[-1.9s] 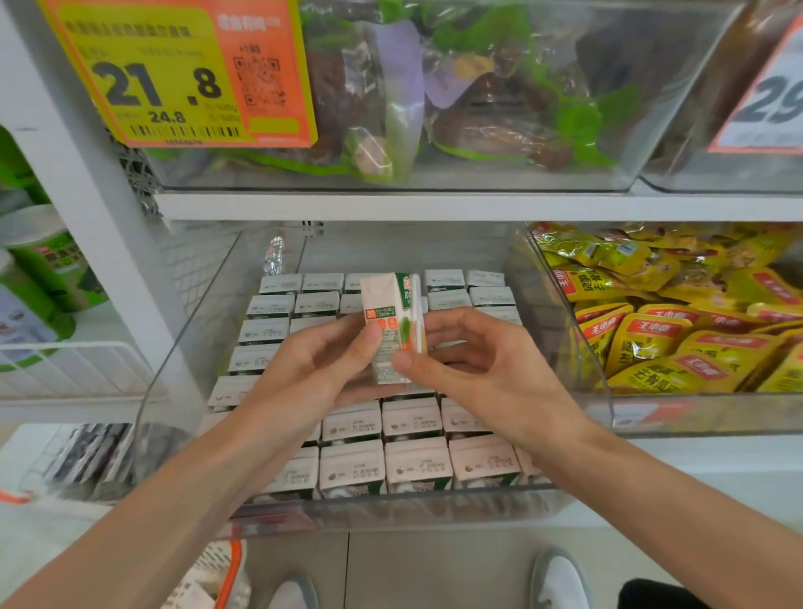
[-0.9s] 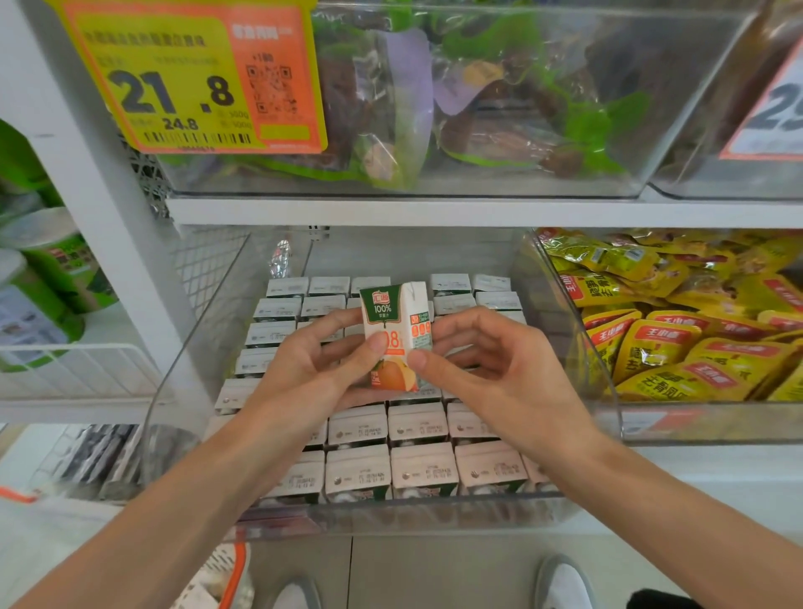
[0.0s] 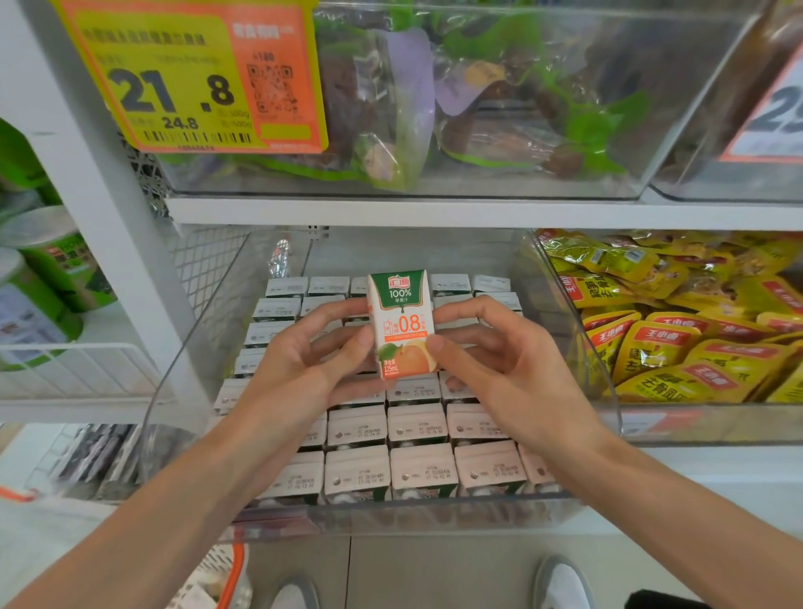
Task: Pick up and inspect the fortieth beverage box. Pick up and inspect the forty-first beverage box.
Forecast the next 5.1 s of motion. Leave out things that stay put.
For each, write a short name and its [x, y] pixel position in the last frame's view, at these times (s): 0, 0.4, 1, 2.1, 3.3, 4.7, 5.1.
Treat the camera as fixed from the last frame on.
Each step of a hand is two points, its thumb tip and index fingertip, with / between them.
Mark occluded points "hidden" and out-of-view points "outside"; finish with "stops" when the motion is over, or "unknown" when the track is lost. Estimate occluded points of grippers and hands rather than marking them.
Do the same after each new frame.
orange juice carton: [403, 324] [400, 322] [398, 328] [402, 334] [422, 342] [406, 271] [409, 284]
left hand: [375, 334]/[378, 300] [375, 332]/[373, 291] [397, 334]/[407, 324] [404, 349]/[401, 308] [386, 324]/[404, 283] [368, 356]/[377, 322] [367, 355]/[378, 325]
right hand: [432, 345]/[432, 325] [432, 342]/[431, 322] [415, 349]/[410, 327] [416, 359]/[412, 319] [436, 310]/[421, 314] [409, 271]/[413, 250] [442, 267]/[436, 257]

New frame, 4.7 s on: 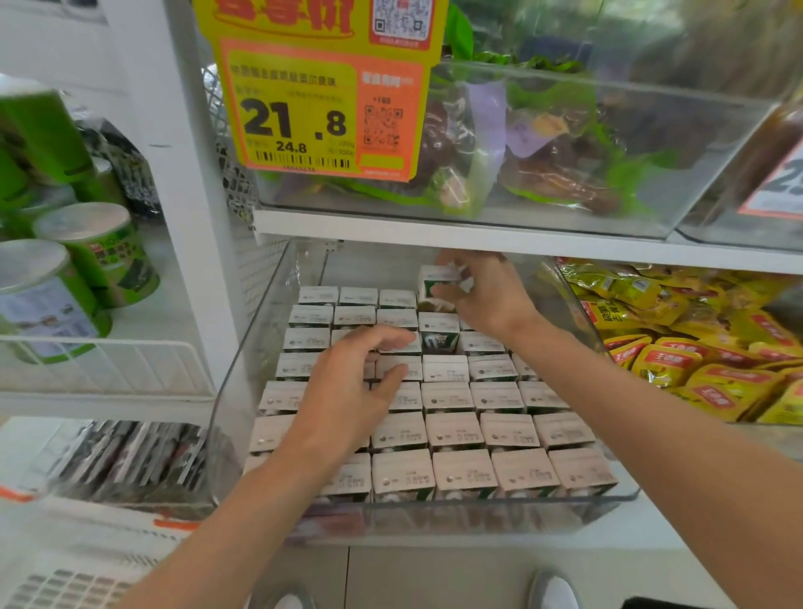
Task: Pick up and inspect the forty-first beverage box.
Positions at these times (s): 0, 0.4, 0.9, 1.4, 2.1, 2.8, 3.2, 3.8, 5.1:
apple juice carton: [471, 301] [471, 301] [471, 301] [476, 295] [496, 346] [456, 354] [453, 356] [440, 352] [445, 349]
left hand: [405, 365]/[417, 334] [403, 364]/[416, 336] [403, 363]/[420, 341] [398, 362]/[417, 338] [475, 379]/[471, 302] [431, 350]/[445, 328] [453, 357]/[453, 344] [443, 356]/[436, 331] [456, 356]/[443, 317]
right hand: [437, 288]/[441, 268] [467, 286]/[460, 276] [475, 301]/[481, 294] [483, 306]/[474, 289] [506, 368]/[501, 320] [482, 363]/[477, 349] [467, 365]/[462, 337] [468, 360]/[453, 341] [454, 372]/[465, 319]

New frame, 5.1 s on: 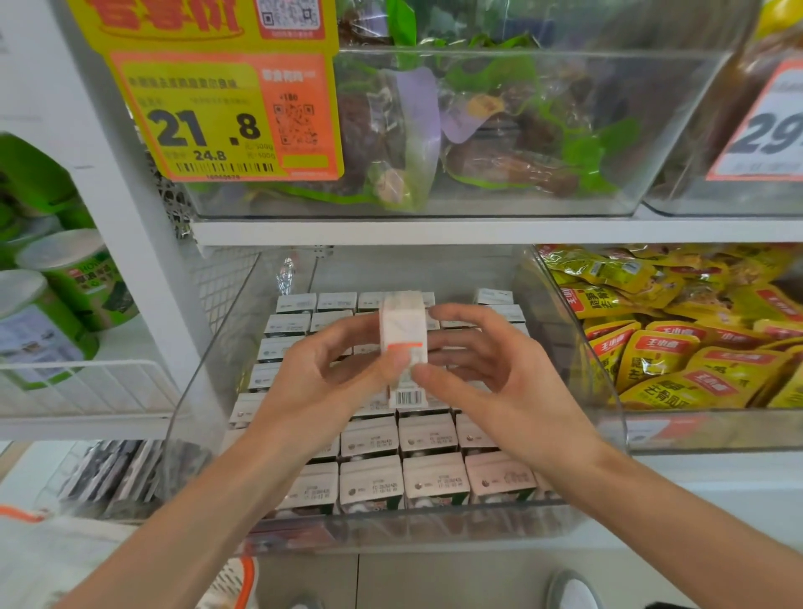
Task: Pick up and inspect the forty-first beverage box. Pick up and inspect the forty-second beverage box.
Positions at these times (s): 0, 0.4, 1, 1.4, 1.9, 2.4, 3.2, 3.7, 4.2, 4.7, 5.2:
apple juice carton: [405, 350] [410, 359] [424, 349] [420, 351] [432, 343] [451, 278] [456, 286] hidden hidden hidden [456, 294]
dented orange juice carton: [494, 296] [494, 296] [494, 296] [494, 296] [494, 296] [494, 296] [494, 296] [494, 296] [498, 286] [443, 302] [419, 357]
left hand: [409, 357]/[403, 317] [404, 370]/[390, 332] [389, 340]/[397, 303] [389, 338]/[413, 309] [439, 348]/[439, 295] [452, 269]/[446, 253] [461, 288]/[454, 268] [481, 296]/[499, 267] [492, 292]/[498, 269] [417, 280]/[425, 255] [388, 326]/[391, 302]
right hand: [418, 374]/[430, 317] [415, 375]/[406, 341] [439, 331]/[441, 300] [437, 325]/[428, 320] [449, 355]/[449, 321] [473, 395]/[459, 366] [474, 393]/[461, 365] [474, 396]/[461, 365] [481, 391]/[468, 363] [484, 387]/[487, 333] [430, 385]/[443, 336]

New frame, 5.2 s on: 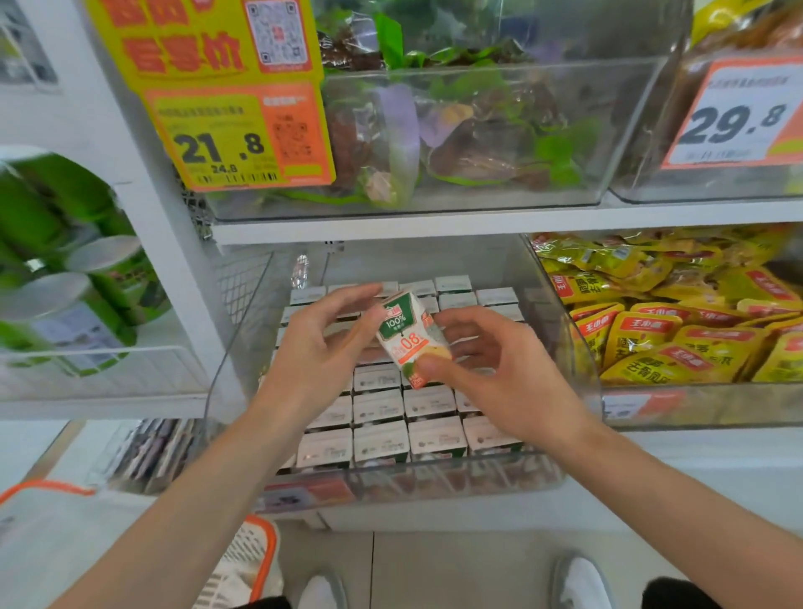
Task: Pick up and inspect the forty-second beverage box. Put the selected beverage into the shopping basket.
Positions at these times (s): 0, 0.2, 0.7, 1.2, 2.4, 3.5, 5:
dented orange juice carton: [412, 339] [405, 339] [403, 336] [405, 336] [410, 341] [387, 352] outside
left hand: [383, 311]/[387, 290] [393, 339]/[383, 311] [396, 344]/[387, 287] [379, 334]/[394, 313] [393, 350]/[388, 330] [384, 359]/[385, 283] outside/[225, 605]
right hand: [422, 363]/[435, 320] [417, 365]/[435, 323] [413, 368]/[434, 328] [429, 340]/[429, 328] [430, 365]/[419, 322] [383, 360]/[376, 324] [146, 552]/[150, 540]

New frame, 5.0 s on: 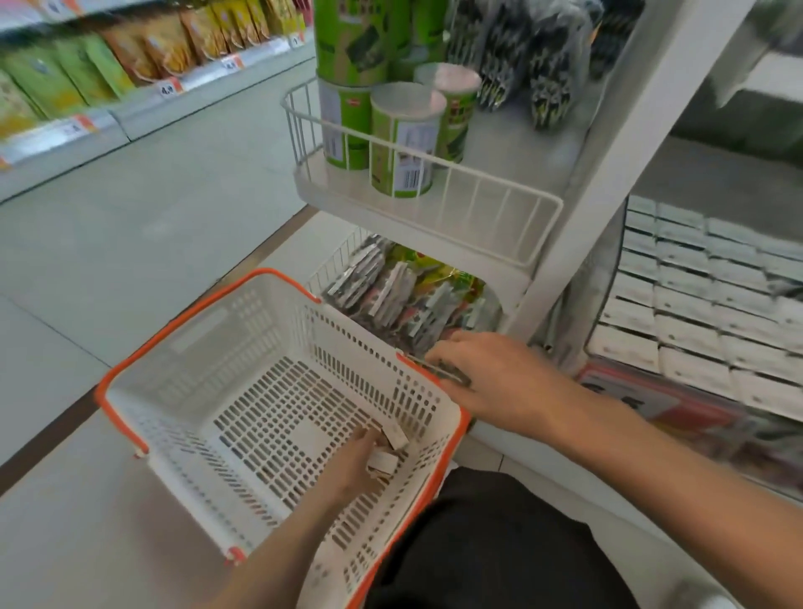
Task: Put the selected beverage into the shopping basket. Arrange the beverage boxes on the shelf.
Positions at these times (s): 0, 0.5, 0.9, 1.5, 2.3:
clear plastic bin of juice cartons: [721, 329] [721, 329] [743, 340] [744, 305] [742, 296]
left hand: [383, 484]/[385, 442] [663, 268]/[678, 256] [741, 431]/[770, 412] [718, 346]/[764, 347] [735, 347]/[761, 346]
right hand: [428, 375]/[423, 366] [755, 381]/[738, 363] outside outside outside

